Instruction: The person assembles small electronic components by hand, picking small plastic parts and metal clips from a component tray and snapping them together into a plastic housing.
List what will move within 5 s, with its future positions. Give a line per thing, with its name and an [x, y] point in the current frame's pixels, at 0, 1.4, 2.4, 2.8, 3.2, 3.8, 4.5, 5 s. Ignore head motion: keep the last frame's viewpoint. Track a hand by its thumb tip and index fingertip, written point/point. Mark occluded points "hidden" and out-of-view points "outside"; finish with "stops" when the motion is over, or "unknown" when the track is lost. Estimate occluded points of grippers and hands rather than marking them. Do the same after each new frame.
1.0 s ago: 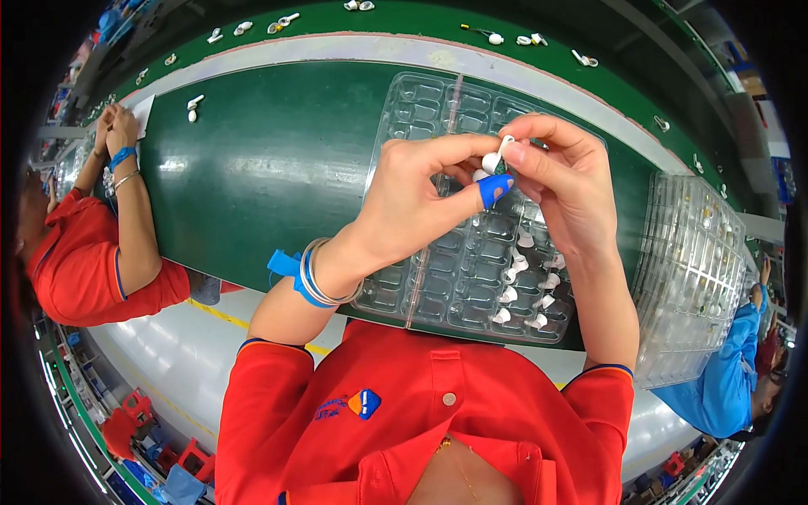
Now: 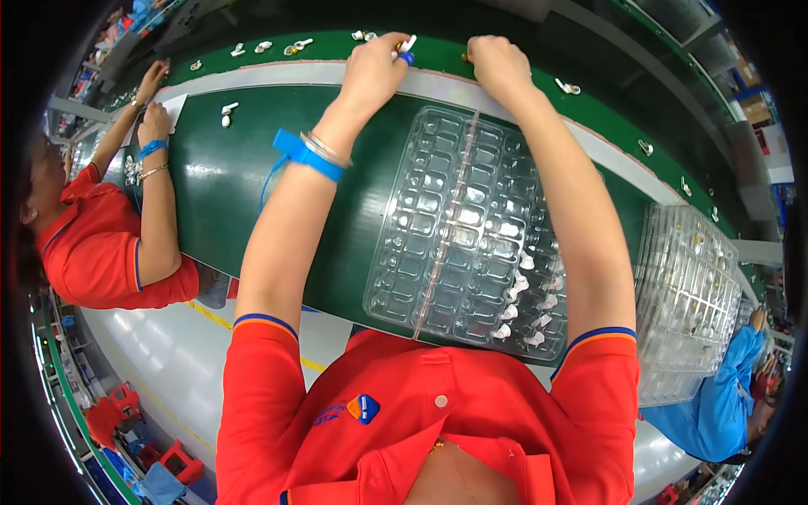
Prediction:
white earbud with circuit board: [405, 48] [360, 39] stops
white earbud with circuit board: [468, 57] [499, 175] [499, 191] [498, 195] [509, 174] [515, 175] [513, 170] [518, 177]
left hand: [409, 58]/[409, 41] [489, 152]/[492, 148] [493, 194]/[513, 153] [494, 204]/[511, 154] [494, 188]/[508, 170] [506, 194]/[513, 173] [504, 191]/[506, 168] [495, 192]/[513, 171]
right hand: [479, 57]/[478, 53] [517, 197]/[517, 185] [505, 200]/[515, 169] [506, 217]/[502, 190] [511, 195]/[510, 177] [531, 173]/[523, 171] [530, 175]/[523, 156] [533, 178]/[515, 153]

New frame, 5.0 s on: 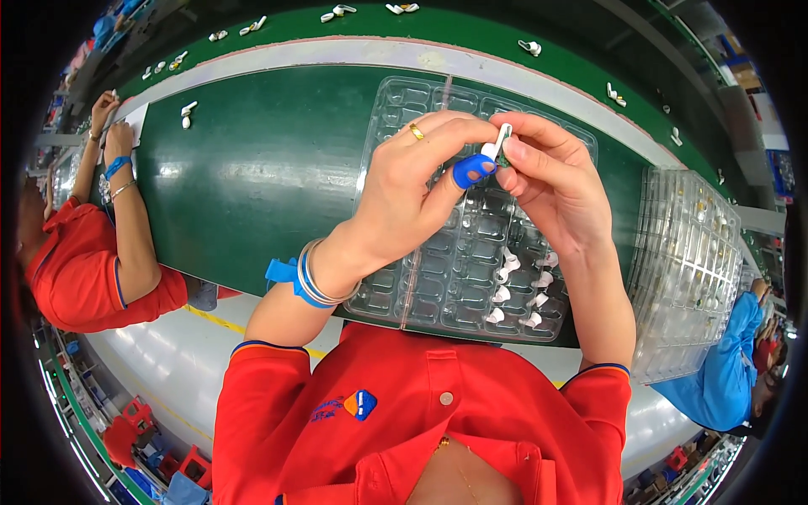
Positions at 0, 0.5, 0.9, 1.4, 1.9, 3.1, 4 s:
white earbud with circuit board: [675, 135] [675, 135] [675, 135] [675, 135] [675, 135] hidden [585, 103]
left hand: [474, 164]/[492, 138] [485, 169]/[493, 141] [485, 178]/[492, 142] [479, 178]/[492, 140] [491, 160]/[503, 130] [488, 165]/[512, 153] [559, 223]/[561, 205]
right hand: [516, 145]/[493, 118] [515, 142]/[494, 122] [507, 142]/[494, 126] [504, 149]/[499, 132] [514, 135]/[508, 119] [610, 60]/[607, 54] [591, 91]/[588, 66]

